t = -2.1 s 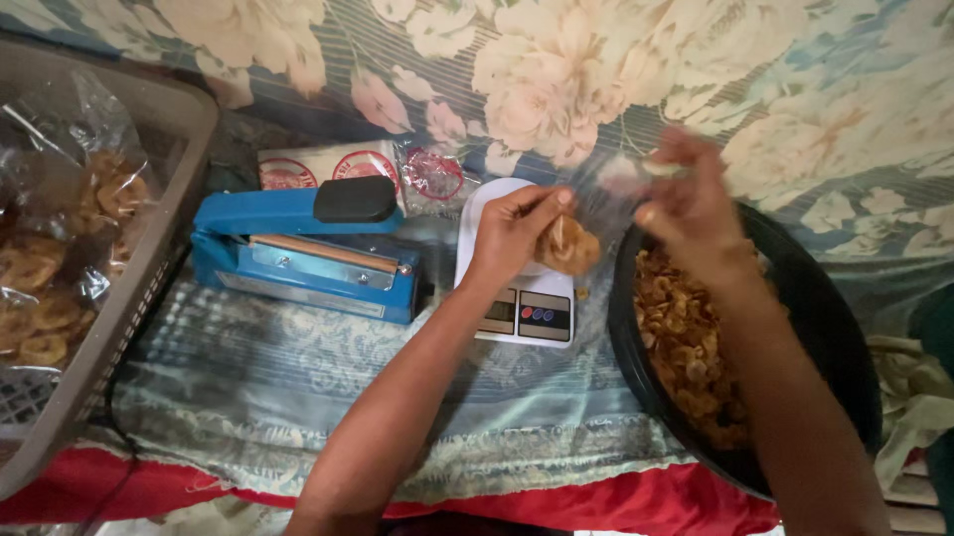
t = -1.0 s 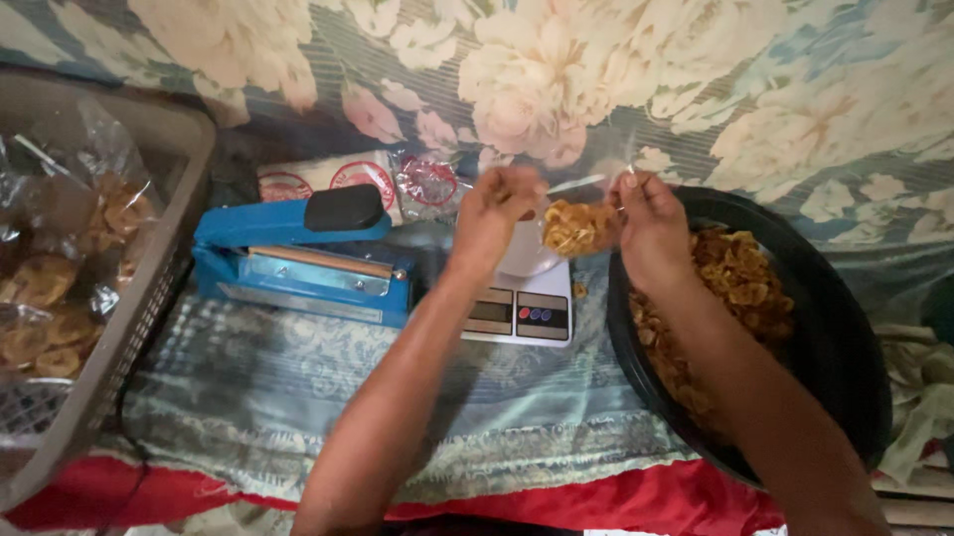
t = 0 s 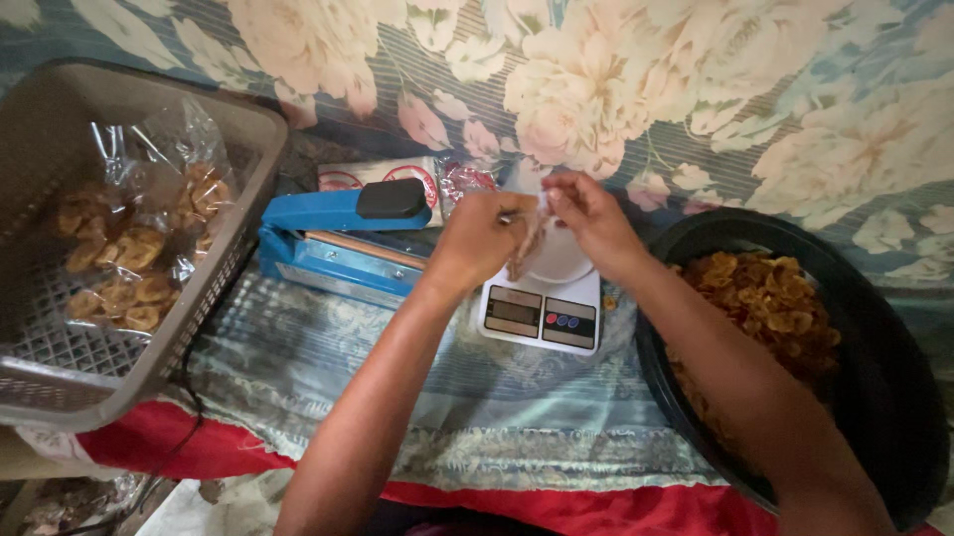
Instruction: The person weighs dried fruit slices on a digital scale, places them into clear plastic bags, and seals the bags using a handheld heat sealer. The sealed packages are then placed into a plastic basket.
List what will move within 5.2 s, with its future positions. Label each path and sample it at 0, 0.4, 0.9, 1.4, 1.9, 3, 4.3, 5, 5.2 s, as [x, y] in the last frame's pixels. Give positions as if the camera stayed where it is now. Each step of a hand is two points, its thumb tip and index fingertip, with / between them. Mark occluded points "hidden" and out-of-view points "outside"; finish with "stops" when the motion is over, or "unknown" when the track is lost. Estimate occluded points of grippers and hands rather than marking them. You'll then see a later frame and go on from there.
clear plastic bag of dried fruit slices: [531, 231] [508, 226] [460, 248] [421, 258] [421, 264] [422, 264] [415, 274] [407, 272] [406, 270]
blue heat sealer with lever arm: [355, 234] [355, 234] [355, 234] [355, 234] [355, 234] [355, 234] [382, 245] [377, 240] [374, 237]
left hand: [527, 222]/[542, 228] [500, 231]/[485, 205] [457, 275]/[416, 241] [419, 281]/[356, 249] [411, 287]/[377, 261] [414, 290]/[356, 268] [420, 292]/[361, 270] [414, 286]/[354, 264] [402, 284]/[350, 262]
right hand: [553, 195]/[545, 188] [529, 197]/[504, 215] [450, 198]/[452, 204] [399, 200]/[400, 201] [395, 205]/[398, 208] [419, 233]/[395, 202] [394, 242]/[362, 222] [405, 248]/[367, 230] [408, 246]/[369, 228]

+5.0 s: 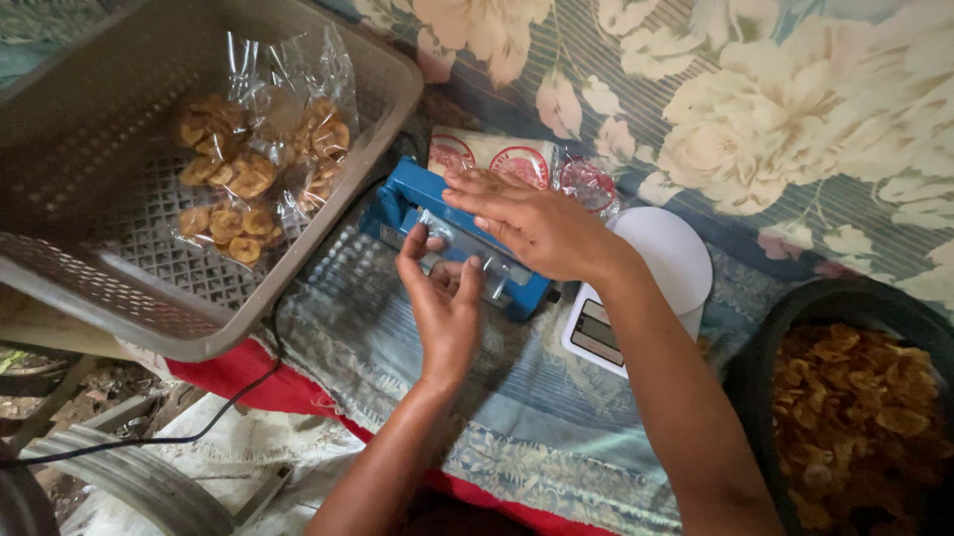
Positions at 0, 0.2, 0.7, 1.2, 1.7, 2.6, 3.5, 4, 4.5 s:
left hand: [474, 262]/[422, 227] [464, 259]/[419, 225] [482, 264]/[443, 232] stops

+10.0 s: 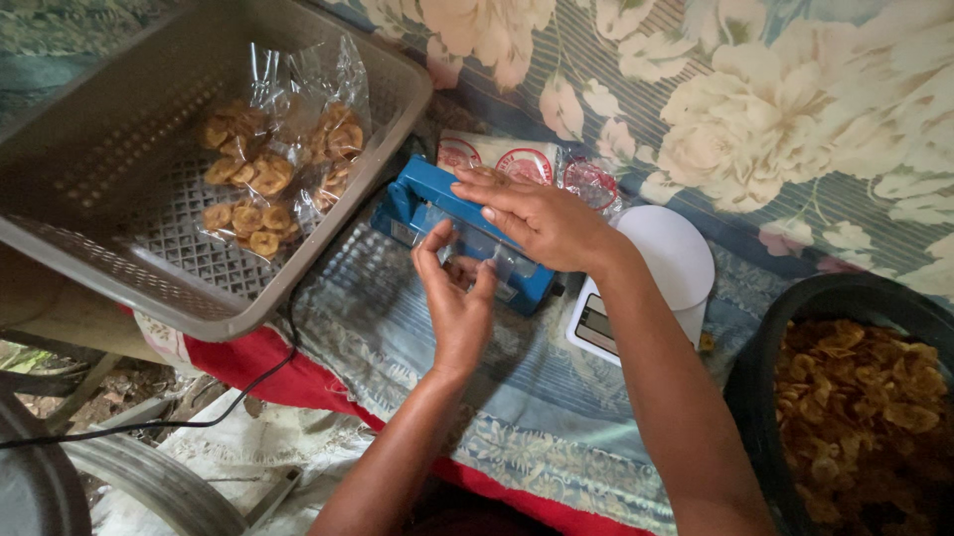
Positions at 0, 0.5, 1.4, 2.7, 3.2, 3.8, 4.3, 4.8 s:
clear plastic bag of dried fruit slices: [474, 241] [473, 241] [479, 242] [541, 255] [542, 255] [551, 270] [554, 275] [558, 280]
left hand: [489, 264]/[447, 223] [488, 265]/[445, 224] [489, 266]/[446, 225] [513, 276]/[464, 230] [512, 274]/[463, 227] [505, 269]/[505, 267] [497, 264]/[515, 268] [532, 299]/[523, 262]
right hand: [486, 219]/[455, 191] [485, 219]/[453, 192] [503, 185]/[479, 166] [579, 261]/[566, 209] [573, 276]/[556, 209] [578, 273]/[564, 233] [574, 272]/[569, 236] [571, 273]/[568, 243]

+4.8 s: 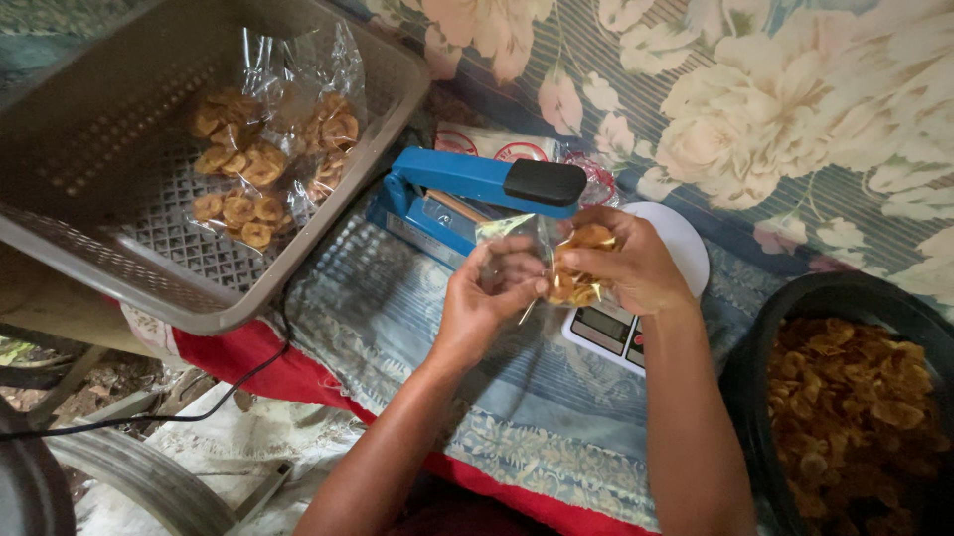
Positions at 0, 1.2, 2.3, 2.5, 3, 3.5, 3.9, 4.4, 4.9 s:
clear plastic bag of dried fruit slices: [560, 265] [650, 273] [655, 274] [656, 272] [663, 266] [669, 279] stops
left hand: [534, 284]/[526, 247] [661, 282]/[663, 256] [655, 275]/[657, 258] [655, 272]/[657, 254] [658, 273]/[660, 268] [663, 269]/[661, 272] [652, 253]/[659, 258] [653, 253]/[659, 259] [658, 262]/[660, 245]
right hand: [573, 258]/[570, 229] [679, 284]/[684, 270] [689, 283]/[683, 276] [668, 285]/[677, 271] [676, 281]/[671, 271] [713, 284]/[685, 279] [703, 281]/[689, 276] [718, 284]/[703, 282] [710, 272]/[696, 272]

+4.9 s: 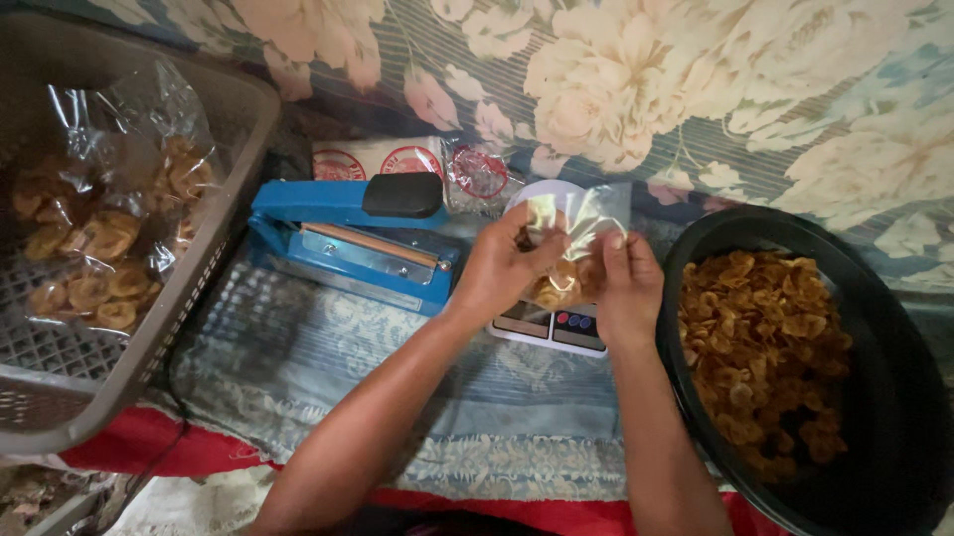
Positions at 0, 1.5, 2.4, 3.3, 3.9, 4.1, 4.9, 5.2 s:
clear plastic bag of dried fruit slices: [574, 250] [409, 229] [402, 250] [391, 261] [384, 259] [382, 259] [377, 252] [376, 250]
left hand: [561, 240]/[560, 223] [402, 272]/[401, 262] [399, 283]/[393, 274] [399, 284]/[393, 273] [395, 285]/[391, 277] stops
right hand: [615, 238]/[604, 240] [423, 164]/[398, 159] [416, 172]/[403, 159] [363, 210]/[325, 183] [378, 232]/[340, 201] [377, 234]/[338, 203] [371, 229]/[338, 198] [372, 228]/[338, 198]

